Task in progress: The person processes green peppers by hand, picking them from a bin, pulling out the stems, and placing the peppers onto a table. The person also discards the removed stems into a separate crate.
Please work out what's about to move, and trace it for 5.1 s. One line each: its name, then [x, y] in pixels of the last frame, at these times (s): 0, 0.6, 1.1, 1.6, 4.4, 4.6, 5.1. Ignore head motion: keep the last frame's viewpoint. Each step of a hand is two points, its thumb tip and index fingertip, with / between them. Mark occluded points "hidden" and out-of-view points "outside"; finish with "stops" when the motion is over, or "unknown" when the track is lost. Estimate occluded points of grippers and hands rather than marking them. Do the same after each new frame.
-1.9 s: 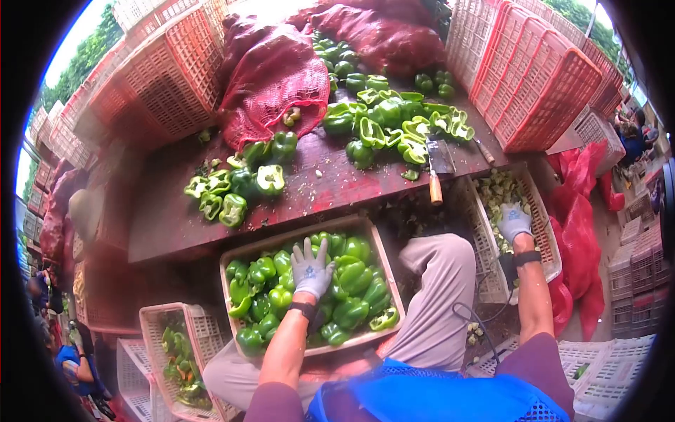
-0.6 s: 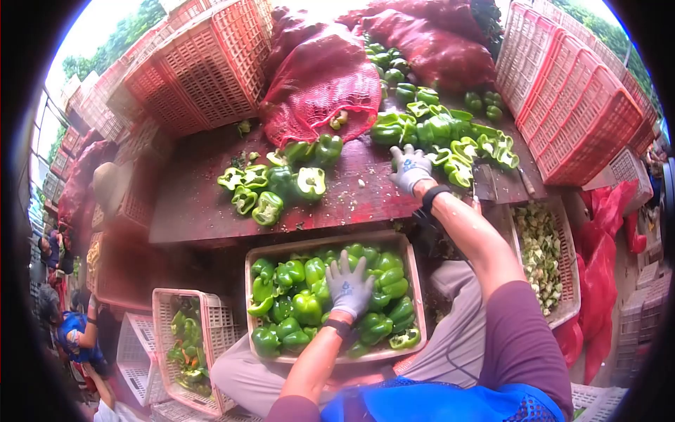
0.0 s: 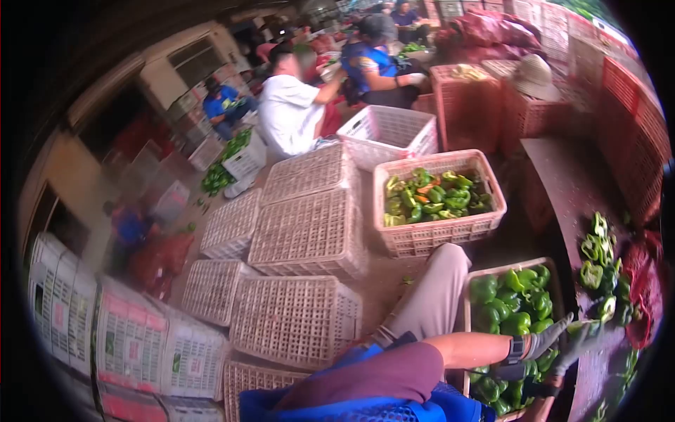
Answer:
green pepper half: [581, 329] [523, 324] [527, 334] [539, 332] hidden hidden hidden
left hand: [567, 334]/[571, 325] [537, 307]/[544, 316] [537, 317]/[544, 313] [538, 339]/[551, 326] [532, 355]/[546, 341] [532, 369]/[547, 353] [536, 370]/[553, 360]
right hand: [587, 327]/[599, 323] [527, 346]/[536, 329] [535, 333]/[539, 326] [564, 359]/[563, 352] unknown

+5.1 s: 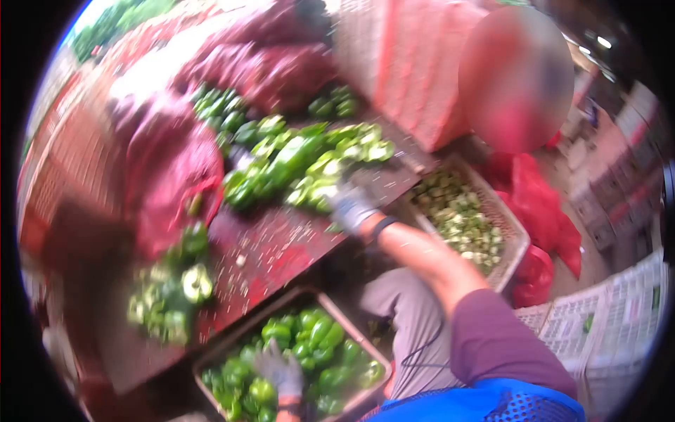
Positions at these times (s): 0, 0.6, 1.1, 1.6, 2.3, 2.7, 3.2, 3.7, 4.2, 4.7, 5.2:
green pepper half: [325, 194] [262, 291] [255, 352] [274, 365] [274, 339] [279, 341] [248, 339] [250, 342] stops
green pepper half: [303, 192] [303, 192] [303, 192] [303, 192] [303, 192] [303, 192] [289, 247] [262, 351] [284, 380] [289, 379] [299, 368]
left hand: [293, 353]/[272, 337] [252, 316]/[255, 302] [238, 343]/[254, 329] [260, 360]/[266, 343] [276, 343]/[255, 329] [282, 350]/[263, 335] [257, 340]/[237, 334] [237, 374]/[246, 352] [265, 393]/[272, 379] [271, 381]/[277, 372] [279, 373]/[284, 367]
right hand: [335, 212]/[327, 195] [271, 302]/[263, 287] [285, 353]/[260, 341] [297, 371]/[282, 370] [439, 224]/[438, 211] [289, 252]/[255, 240] [291, 269]/[274, 251] [278, 377]/[253, 363] [303, 399]/[283, 397] [306, 407]/[293, 399] [300, 372]/[303, 374]

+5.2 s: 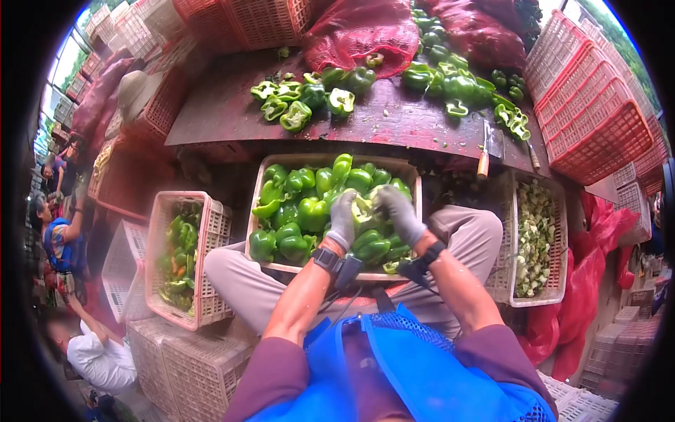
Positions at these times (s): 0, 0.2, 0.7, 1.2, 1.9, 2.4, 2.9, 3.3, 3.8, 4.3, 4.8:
green pepper half: [361, 210] [395, 174] hidden hidden hidden hidden hidden hidden hidden hidden hidden
green pepper half: [460, 90] [460, 90] [460, 90] [470, 87] [460, 84] [339, 158] [300, 193] [311, 191] [322, 203] [330, 208] [283, 207]
dark green pepper half: hidden hidden hidden hidden hidden [351, 152] [361, 123] [406, 116] [412, 122] stops
pale pepper core with stem: [374, 197] [470, 166] [544, 227] hidden hidden hidden hidden hidden hidden hidden hidden
pale pepper core with stem: hidden hidden hidden hidden hidden hidden hidden hidden hidden [337, 192] [455, 163]
left hand: [352, 192]/[358, 193] [405, 178]/[391, 162] [424, 188]/[423, 162] [424, 188]/[419, 169] [422, 148]/[409, 134] [350, 160]/[334, 150] [270, 187]/[296, 172] [278, 179]/[307, 166] [311, 191]/[324, 178] [327, 207]/[332, 194] [295, 214]/[270, 197]
right hand: [379, 192]/[376, 199] [475, 167]/[467, 167] [543, 232]/[550, 227] [475, 95]/[481, 86] [456, 88]/[459, 75] [357, 173]/[353, 133] [358, 126]/[367, 102] [401, 120]/[401, 102] [324, 199]/[324, 184] [332, 195]/[332, 193] [450, 162]/[452, 154]

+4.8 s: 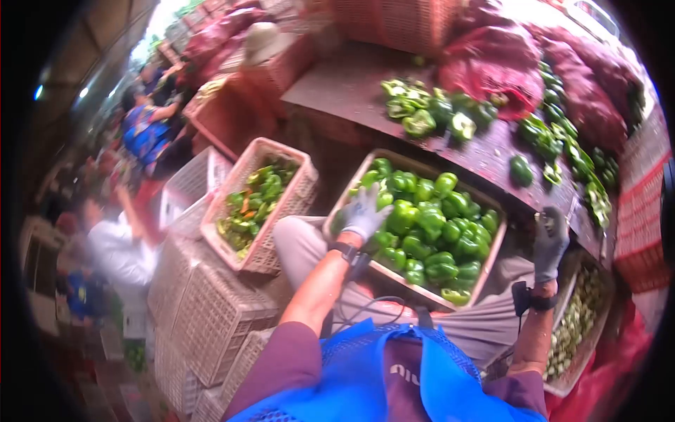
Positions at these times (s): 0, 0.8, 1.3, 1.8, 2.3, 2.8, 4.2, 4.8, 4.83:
green pepper half: [380, 198] [375, 182] hidden hidden hidden hidden hidden hidden hidden
dark green pepper half: [520, 171] [524, 160] [492, 158] [413, 186] [436, 196] [496, 206] hidden hidden hidden
small green pepper half: [553, 173] [553, 173] [553, 173] [553, 173] [553, 173] [553, 173] [482, 198] [470, 188] [470, 188]
pale pepper core with stem: hidden hidden hidden hidden [449, 186] [595, 285] hidden hidden hidden
left hand: [391, 209]/[374, 184] [389, 208]/[382, 189] [427, 177]/[431, 186] [405, 171]/[419, 163] [424, 179]/[432, 172] [487, 223]/[501, 206] [480, 184]/[490, 188] [394, 196]/[387, 174] [396, 196]/[388, 174]
right hand: [541, 217]/[545, 210] [518, 173]/[529, 151] [485, 151]/[495, 146] [433, 214]/[427, 185] [450, 192]/[450, 182] [596, 289]/[599, 284] [484, 211]/[482, 200] [569, 251]/[572, 245] [568, 252]/[571, 245]

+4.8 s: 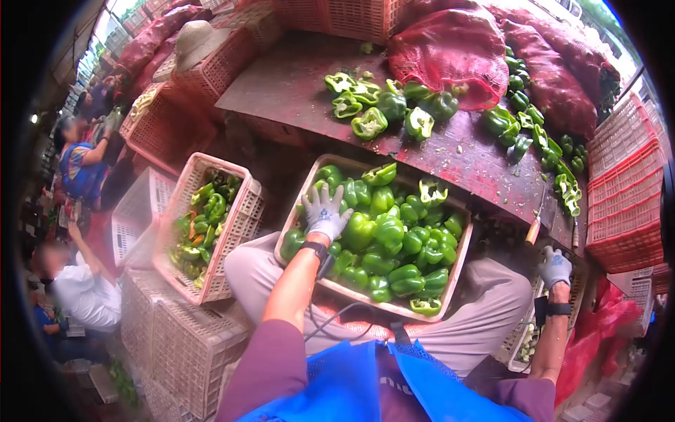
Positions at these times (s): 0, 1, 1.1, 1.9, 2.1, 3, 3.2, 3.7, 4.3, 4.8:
green pepper half: [380, 174] [380, 174] [380, 174] [369, 168] [348, 173] hidden hidden hidden hidden hidden
small green pepper half: [432, 193] [446, 218] stops
green pepper half with white core: [419, 123] [419, 123] [419, 123] [419, 123] [419, 123] [419, 123] [414, 124] [388, 173] [392, 233] [402, 226]
pale pepper core with stem: hidden hidden hidden hidden hidden hidden hidden hidden [412, 210] [415, 238]
left hand: [349, 210]/[338, 185] [351, 209]/[339, 186] [350, 208]/[339, 185] [373, 167]/[366, 161] [345, 160]/[342, 164] [363, 182]/[349, 169] [362, 183]/[349, 170] [396, 185]/[385, 160] [390, 237]/[396, 210] [400, 235]/[405, 203]
right hand: [542, 253]/[545, 246] [460, 221]/[457, 206] [462, 219]/[460, 210] [432, 215]/[440, 202] [432, 216]/[441, 203] [432, 134]/[431, 116] [417, 120]/[414, 113] [395, 176]/[401, 161] [415, 212]/[419, 201] [420, 247]/[417, 223]

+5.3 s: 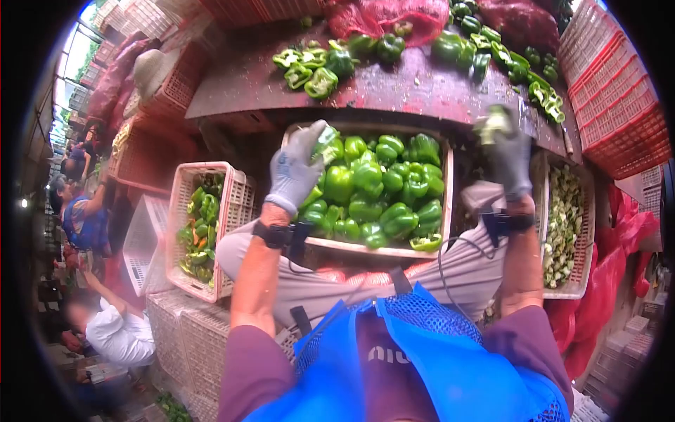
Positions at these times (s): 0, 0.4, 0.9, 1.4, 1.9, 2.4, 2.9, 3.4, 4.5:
green pepper half: [450, 49] [450, 49] [450, 49] [450, 49] [448, 56] [414, 76] [364, 181] [370, 184] [345, 170]
hollow green pepper half: hidden hidden hidden [471, 40] [460, 48] [421, 58] [377, 159] [406, 108] [429, 72]
pale pepper core with stem: [493, 126] [595, 227] [561, 258] hidden hidden hidden hidden hidden hidden
left hand: [320, 156]/[323, 123] [406, 206]/[428, 193] [436, 231]/[446, 208] [436, 232]/[444, 208] [435, 232]/[444, 209] [384, 136]/[403, 140] [347, 158]/[374, 154] [354, 172]/[358, 149] [338, 166]/[327, 146]
right hand: [489, 133]/[487, 108] [593, 229]/[600, 215] [562, 264]/[571, 254] [492, 81]/[491, 65] [438, 70]/[441, 56] [417, 92]/[418, 72] [385, 172]/[378, 136] [412, 102]/[411, 95] [359, 175]/[357, 176]

